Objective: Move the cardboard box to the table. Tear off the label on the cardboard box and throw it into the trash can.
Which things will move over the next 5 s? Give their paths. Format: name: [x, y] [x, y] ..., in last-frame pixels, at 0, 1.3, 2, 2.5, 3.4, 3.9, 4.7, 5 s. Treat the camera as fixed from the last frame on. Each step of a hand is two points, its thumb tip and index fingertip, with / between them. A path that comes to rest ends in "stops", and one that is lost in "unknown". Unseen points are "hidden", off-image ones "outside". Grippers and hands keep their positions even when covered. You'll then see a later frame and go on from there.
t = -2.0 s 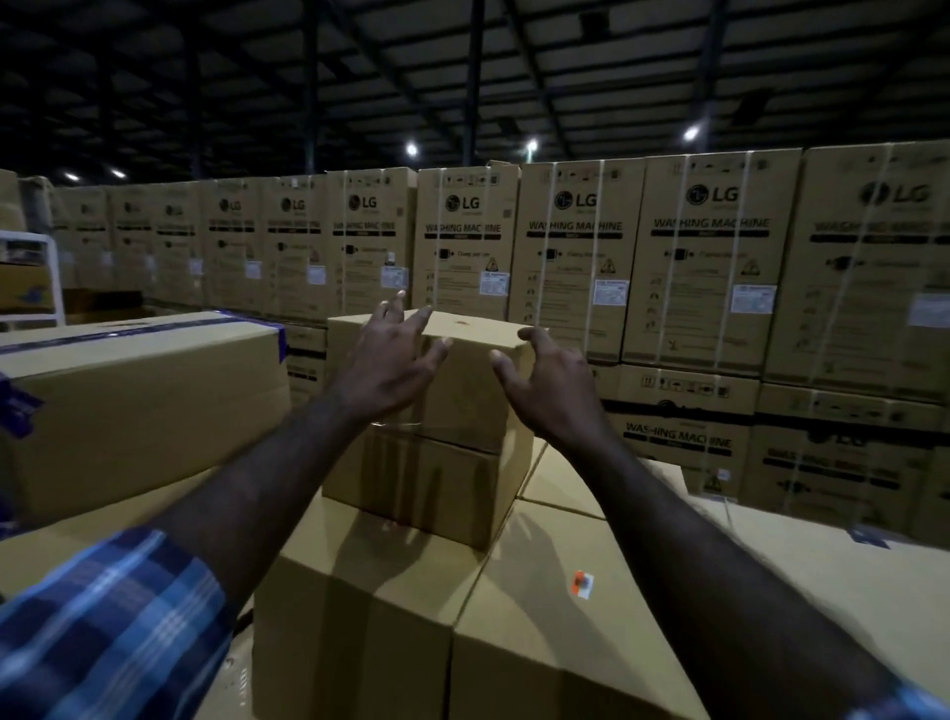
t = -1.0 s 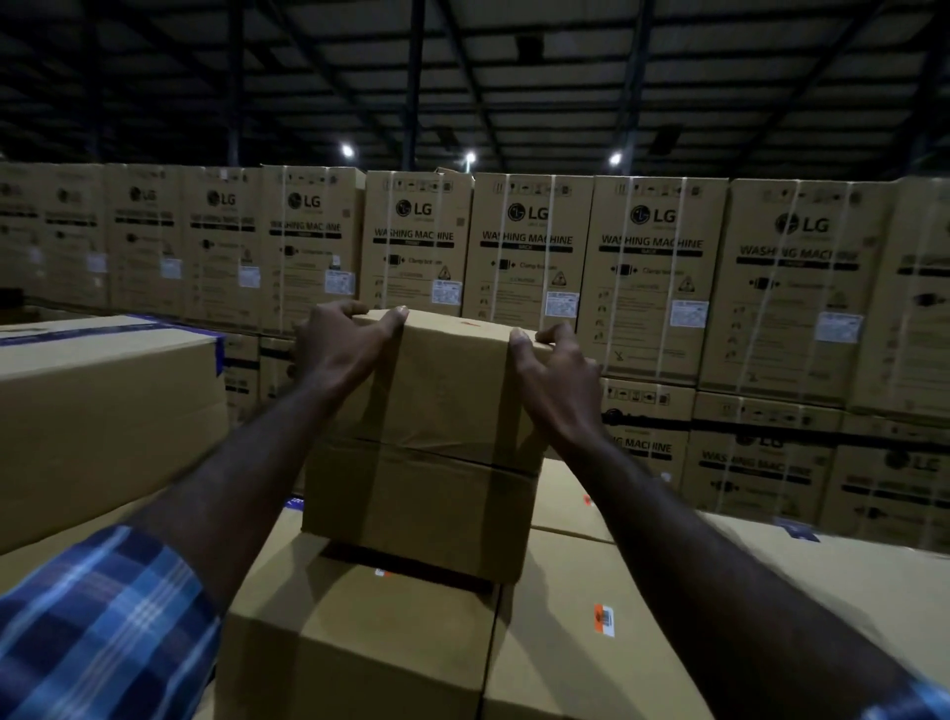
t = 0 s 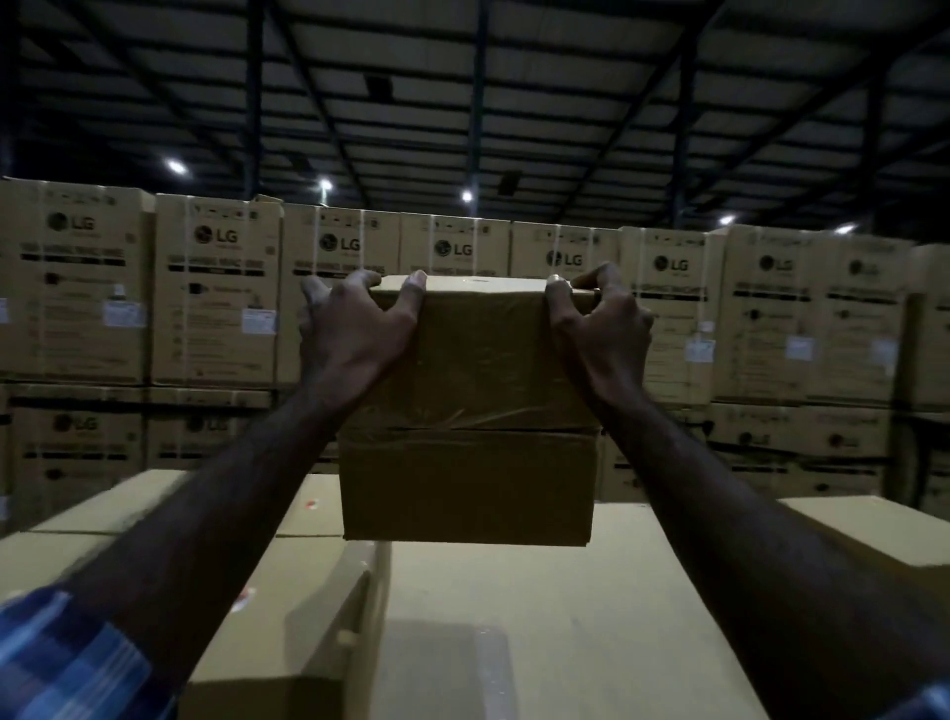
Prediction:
small taped cardboard box: [469, 411] [758, 664] [785, 699] [778, 700] stops
left hand: [419, 274]/[372, 272] [705, 576]/[647, 555] [742, 651]/[677, 607] [735, 617]/[680, 584] [738, 612]/[690, 575] stops
right hand: [553, 272]/[569, 286] [823, 578]/[818, 573] [858, 648]/[854, 632] [791, 602]/[786, 589] [741, 591]/[711, 580] [735, 590]/[711, 580] [748, 590]/[707, 548] [746, 594]/[706, 548]

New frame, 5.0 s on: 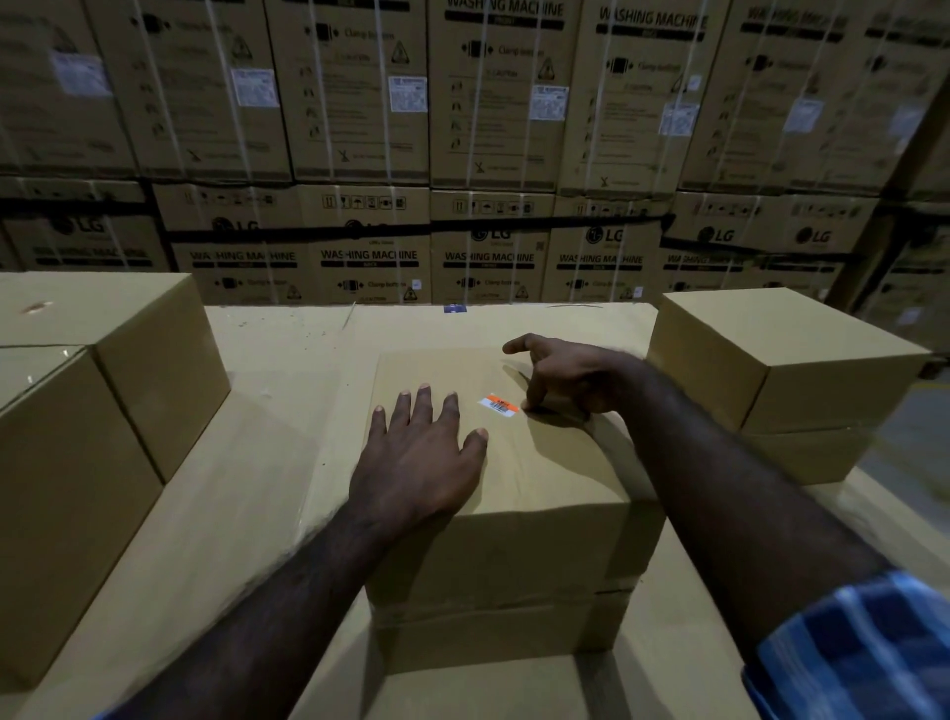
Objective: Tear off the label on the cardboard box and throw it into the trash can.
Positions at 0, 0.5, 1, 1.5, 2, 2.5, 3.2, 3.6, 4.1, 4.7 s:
orange and white label: [499, 405] [499, 405] [497, 406] [494, 400] [526, 348] [513, 361] [525, 333] stops
right hand: [525, 403]/[507, 351] [518, 405]/[505, 350] [515, 404]/[496, 394] [510, 394]/[501, 391] [533, 345]/[530, 338] [527, 362]/[517, 350] [492, 392]/[518, 335] [492, 389]/[521, 340] [484, 397]/[517, 341] [507, 383]/[523, 339]

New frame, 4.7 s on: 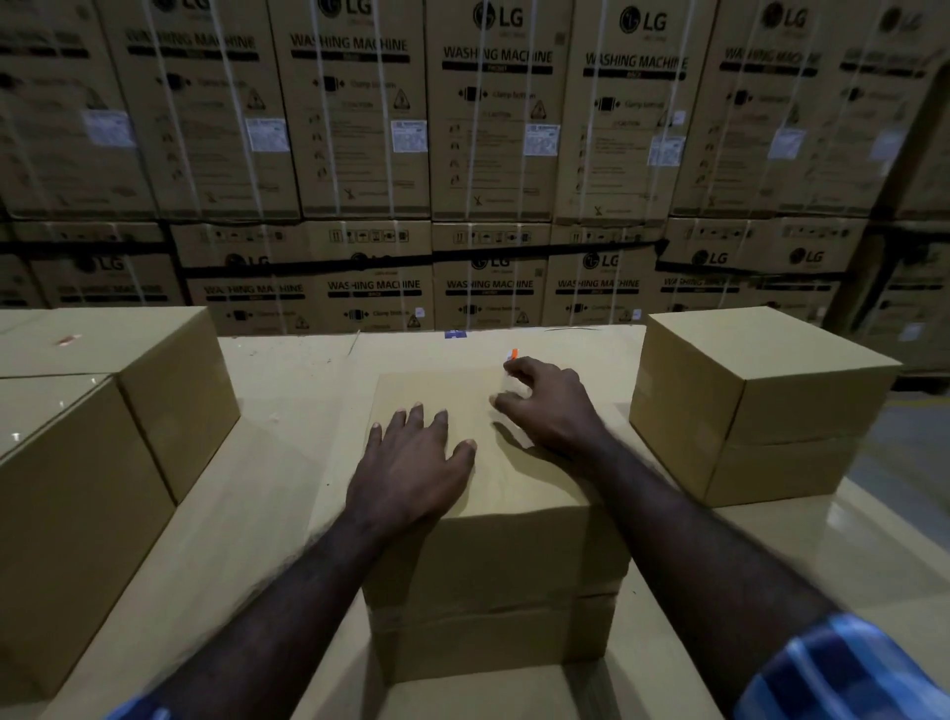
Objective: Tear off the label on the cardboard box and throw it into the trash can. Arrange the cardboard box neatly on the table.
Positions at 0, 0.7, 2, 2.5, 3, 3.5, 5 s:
orange and white label: [512, 356] [570, 388] outside outside outside hidden hidden
left hand: [472, 440]/[445, 406] [526, 445]/[502, 389] outside outside outside outside outside/[907, 435]
right hand: [494, 398]/[510, 358] [584, 403]/[581, 380] outside outside outside outside outside

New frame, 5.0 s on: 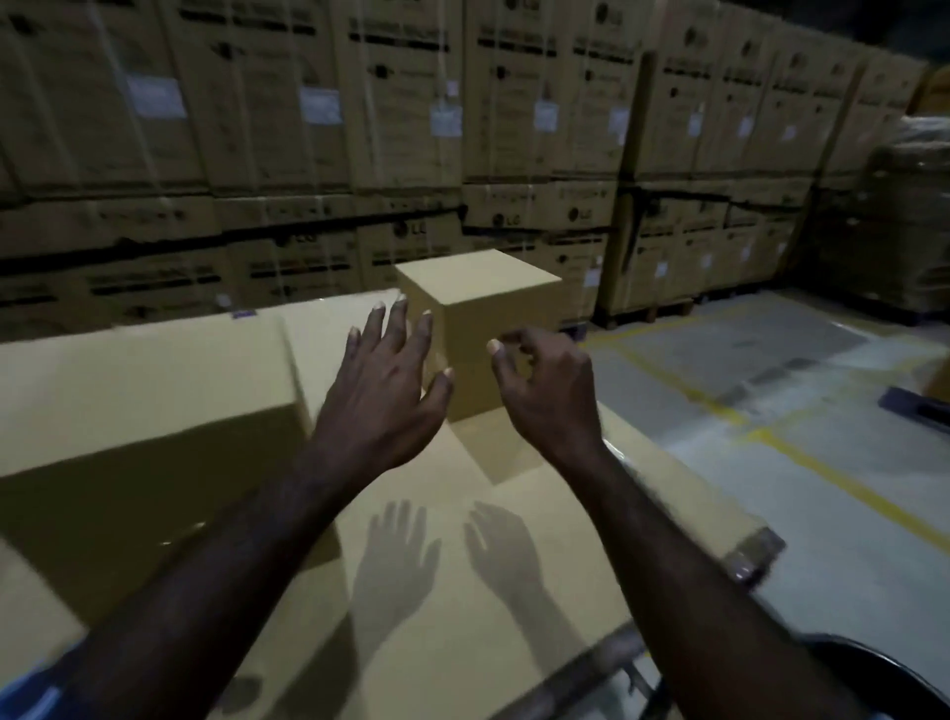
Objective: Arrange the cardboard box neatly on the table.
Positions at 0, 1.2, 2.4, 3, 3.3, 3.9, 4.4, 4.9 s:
small taped cardboard box: [156, 453] [217, 454] [556, 415] [548, 412] [543, 414] [541, 414] [537, 416] [534, 389]
left hand: [450, 365]/[428, 304] [126, 387]/[103, 356] [584, 353]/[527, 325] [589, 353]/[533, 326] [586, 354]/[528, 331] [586, 352]/[530, 328] [588, 348]/[531, 324] [546, 325]/[498, 300]
right hand: [498, 347]/[500, 344] [247, 355]/[274, 337] [630, 316]/[633, 311] [631, 320]/[631, 313] [628, 317]/[627, 311] [626, 314]/[626, 308] [627, 310]/[628, 306] [565, 305]/[568, 295]

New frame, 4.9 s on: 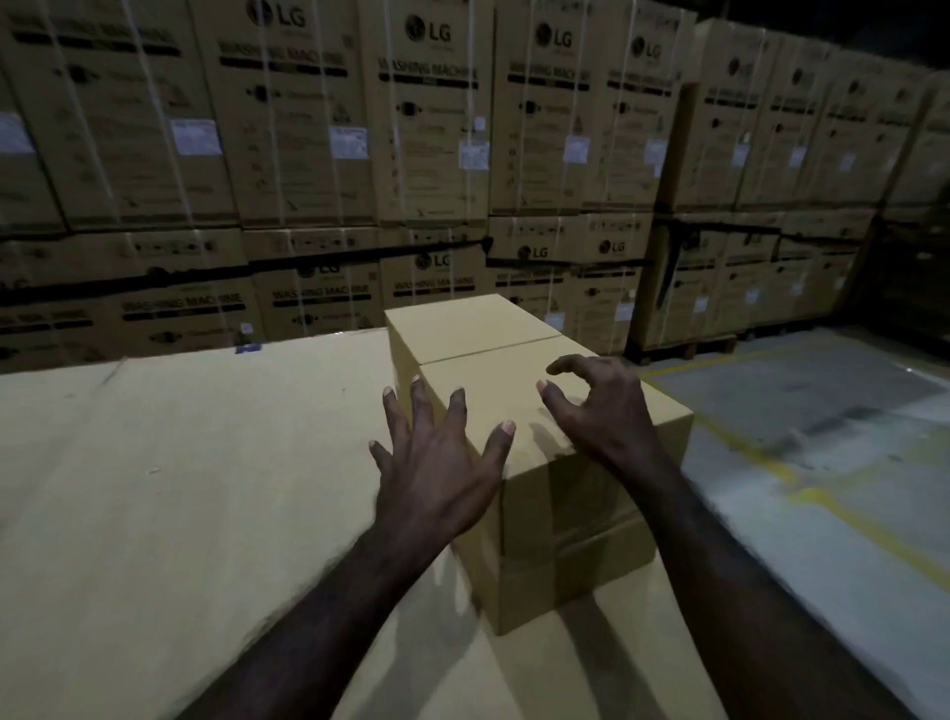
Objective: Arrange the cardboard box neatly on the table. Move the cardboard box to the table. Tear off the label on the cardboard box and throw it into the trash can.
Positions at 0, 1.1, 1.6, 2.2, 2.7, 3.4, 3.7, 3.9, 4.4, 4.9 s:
left hand: [507, 421]/[457, 379] outside outside outside outside outside outside outside outside outside
right hand: [543, 386]/[550, 372] outside outside outside outside outside outside outside outside/[58, 437] outside/[44, 475]

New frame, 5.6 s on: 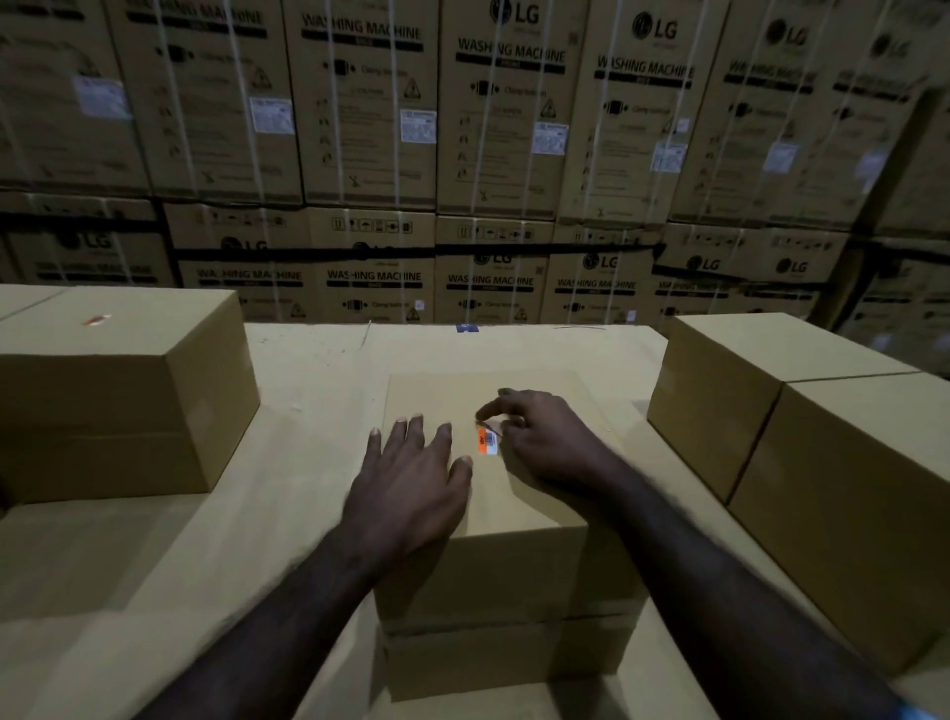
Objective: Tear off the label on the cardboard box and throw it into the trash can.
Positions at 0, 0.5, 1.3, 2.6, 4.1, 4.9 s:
right hand: [506, 427]/[476, 416] [500, 430]/[474, 426] [497, 429]/[474, 426] [507, 447]/[502, 385] [477, 432]/[491, 382] [473, 441]/[484, 409]

